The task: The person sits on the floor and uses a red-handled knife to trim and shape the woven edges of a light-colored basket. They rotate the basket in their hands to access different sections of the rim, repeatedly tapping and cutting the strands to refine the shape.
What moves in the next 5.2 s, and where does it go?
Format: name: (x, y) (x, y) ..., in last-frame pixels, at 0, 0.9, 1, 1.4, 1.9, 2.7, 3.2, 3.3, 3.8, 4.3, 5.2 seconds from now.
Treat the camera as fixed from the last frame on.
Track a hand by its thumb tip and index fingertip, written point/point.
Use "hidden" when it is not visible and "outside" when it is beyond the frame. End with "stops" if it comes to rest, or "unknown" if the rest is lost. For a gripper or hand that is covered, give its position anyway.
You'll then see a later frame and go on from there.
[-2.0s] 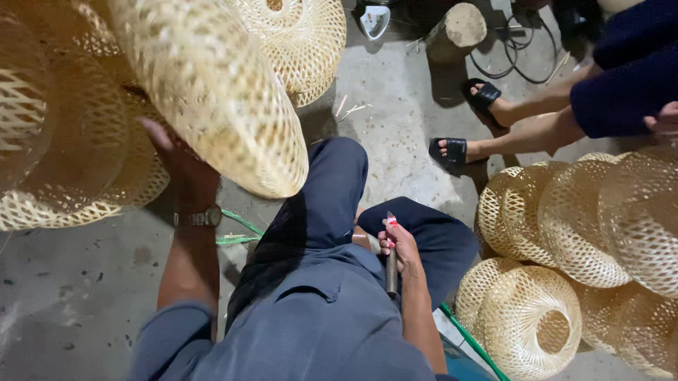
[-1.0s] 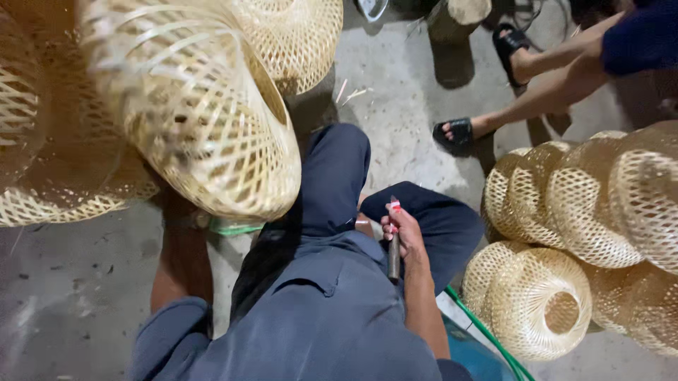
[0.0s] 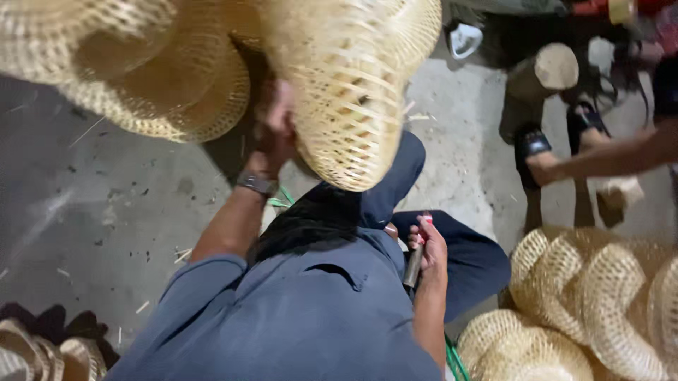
woven bamboo basket: (341, 85) (404, 81) (403, 78) (440, 55) (541, 127) (438, 103) (447, 135) (446, 146) (479, 108) (557, 28) (509, 62)
red-handled knife: (418, 249) (437, 227) (436, 223) (442, 227) (424, 258) (414, 254) (424, 250) (427, 249) (431, 232) (429, 226) (494, 215)
left hand: (294, 105)/(288, 96) (402, 127)/(367, 91) (401, 129)/(366, 89) (414, 120)/(398, 89) (469, 217)/(466, 152) (382, 127)/(405, 128) (400, 140)/(426, 143) (401, 140)/(425, 145) (452, 117)/(466, 91) (488, 64)/outside (531, 30)/(511, 6)
right hand: (425, 220)/(420, 218) (435, 204)/(423, 206) (432, 202)/(420, 204) (436, 205)/(435, 208) (461, 210)/(445, 200) (455, 209)/(444, 193) (471, 211)/(459, 190) (473, 213)/(460, 191) (450, 208)/(438, 209) (448, 204)/(436, 200) (500, 195)/(495, 183)

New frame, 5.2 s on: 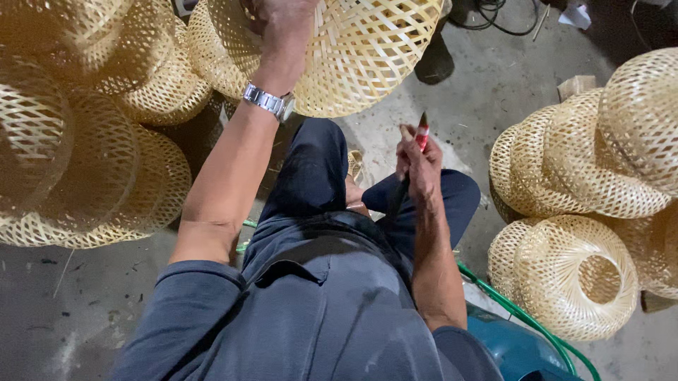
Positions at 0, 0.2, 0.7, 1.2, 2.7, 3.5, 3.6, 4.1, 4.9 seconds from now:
woven bamboo basket: (334, 32) (348, 39) (357, 51) (366, 52) (378, 38) (340, 11) (337, 14) (338, 25) (340, 33)
red-handled knife: (415, 153) (435, 138) (437, 134) (423, 128) (461, 146) (388, 201) (390, 200) (388, 150) hidden
left hand: outside (327, 4)/outside (323, 9)/outside outside outside (368, 26)/outside (367, 21)/outside (367, 10)/outside (379, 33)/(319, 13)
right hand: (407, 135)/(401, 128) (420, 118)/(422, 104) (409, 114)/(427, 96) (396, 112)/(417, 99) (438, 122)/(450, 114) (392, 170)/(384, 176) (402, 169)/(385, 174) (390, 125)/(418, 90) (387, 106)/(410, 74)

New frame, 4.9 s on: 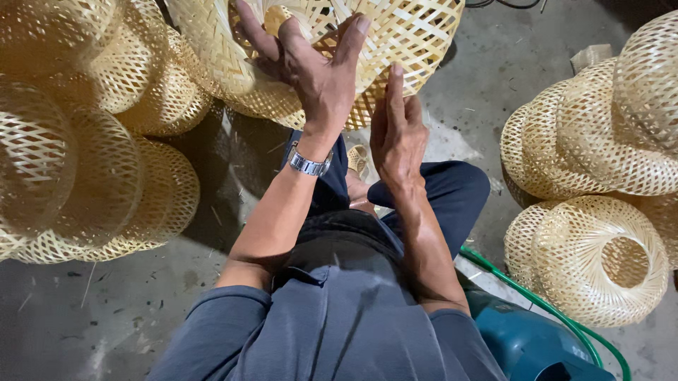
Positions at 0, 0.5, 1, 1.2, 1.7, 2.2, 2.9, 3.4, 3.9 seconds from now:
woven bamboo basket: (323, 32) (347, 39) (354, 51) (354, 51) (355, 53) (361, 55) (371, 48) (375, 56) (372, 55)
red-handled knife: hidden hidden (422, 140) (423, 140) (419, 166) (439, 148) (431, 167) (450, 130) (447, 128)
left hand: (364, 29)/(300, 13) (364, 11)/outside (342, 7)/outside (340, 10)/(314, 2) (333, 18)/outside (314, 20)/outside (295, 19)/outside (307, 7)/outside (316, 18)/outside
right hand: (380, 103)/(400, 68) (384, 128)/(404, 95) (426, 119)/(460, 89) (428, 112)/(466, 80) (438, 111)/(450, 78) (452, 125)/(462, 84) (455, 115)/(468, 86) (419, 119)/(446, 94) (410, 117)/(440, 100)

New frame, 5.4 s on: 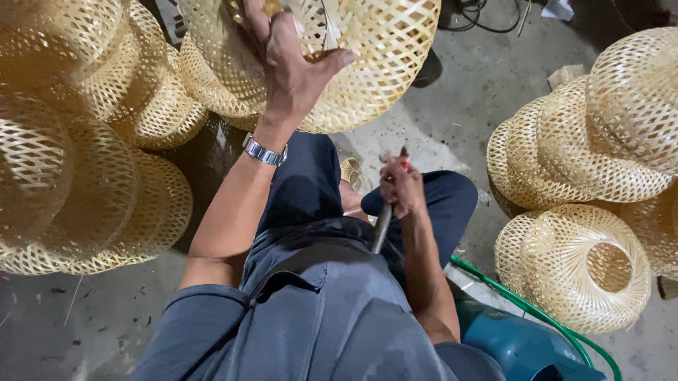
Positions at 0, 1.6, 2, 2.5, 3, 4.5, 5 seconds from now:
woven bamboo basket: (318, 37) (307, 35) (302, 55) (259, 49) (245, 54) (244, 62) (226, 67)
red-handled knife: (392, 196) (406, 188) (457, 189) (453, 195) (446, 190) (465, 198) (462, 185)
left hand: (352, 61)/(298, 23) (345, 106)/(311, 47) (344, 84)/(305, 35) (293, 32)/(270, 22) (271, 40)/(233, 11) (276, 56)/(244, 26) (324, 111)/(309, 70)
right hand: (391, 161)/(385, 162) (404, 160)/(398, 155) (458, 157)/(451, 153) (460, 166)/(447, 162) (451, 161)/(437, 156) (467, 171)/(458, 164) (471, 148)/(457, 146)

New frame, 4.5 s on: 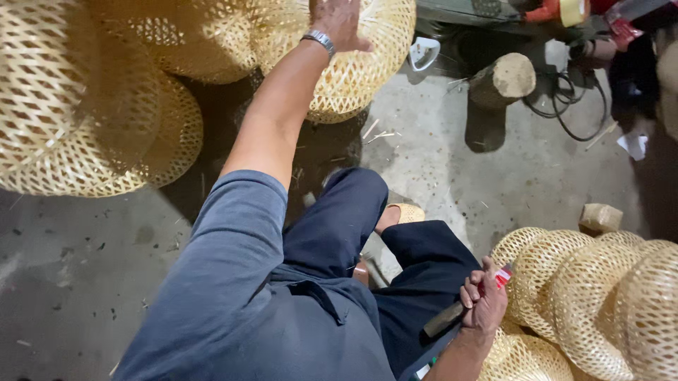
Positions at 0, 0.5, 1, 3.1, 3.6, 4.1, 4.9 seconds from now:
woven bamboo basket: (334, 37) (313, 32) (313, 32) hidden hidden hidden hidden
red-handled knife: (475, 296) (481, 287) (565, 310) (546, 294) (472, 257) (478, 269) (506, 283)
woven bamboo basket: (524, 365) (524, 365) (524, 365) (399, 135) (398, 161) (404, 167) (390, 187)
left hand: (369, 50)/outside (391, 142)/(399, 93) (381, 221)/(388, 183) (286, 133)/(310, 112) (284, 123)/(317, 111) (340, 176)/(350, 146) (480, 194)/(477, 198)
right hand: (492, 273)/(487, 260) (512, 260)/(497, 246) (551, 305)/(557, 315) (524, 268)/(531, 261) (460, 240)/(457, 236) (453, 250)/(474, 229) (500, 280)/(519, 255)

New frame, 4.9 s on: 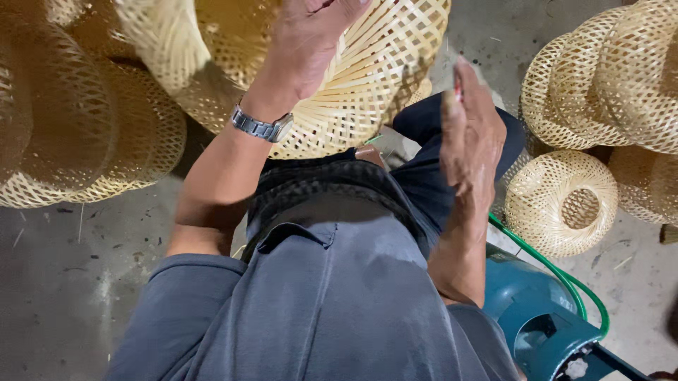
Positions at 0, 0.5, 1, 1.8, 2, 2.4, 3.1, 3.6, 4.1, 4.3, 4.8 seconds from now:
red-handled knife: (458, 95) (440, 106) (451, 113) (450, 110) (449, 108) (447, 102) (442, 89) (447, 90) (480, 101) (477, 96) (466, 89)
woven bamboo basket: (284, 42) (270, 31) (279, 39) (231, 36) (247, 36) (276, 30) (290, 24) (289, 31) (296, 10) (301, 12) (303, 19)
left hand: (363, 1)/(371, 12) outside/(365, 14) (376, 8)/(374, 26) (368, 6)/(365, 1) outside/(357, 22) outside/(332, 20) outside/(356, 9) outside (364, 13)/(332, 45) (371, 27)/(334, 59) (379, 44)/(381, 55)
right hand: (448, 94)/(462, 62) (418, 97)/(438, 46) (410, 99)/(403, 63) (391, 84)/(396, 37) (422, 50)/(433, 17) (516, 60)/(541, 32) (411, 78)/(449, 17) (408, 78)/(399, 39) (452, 74)/(480, 47) (433, 72)/(462, 53) (417, 70)/(444, 47)

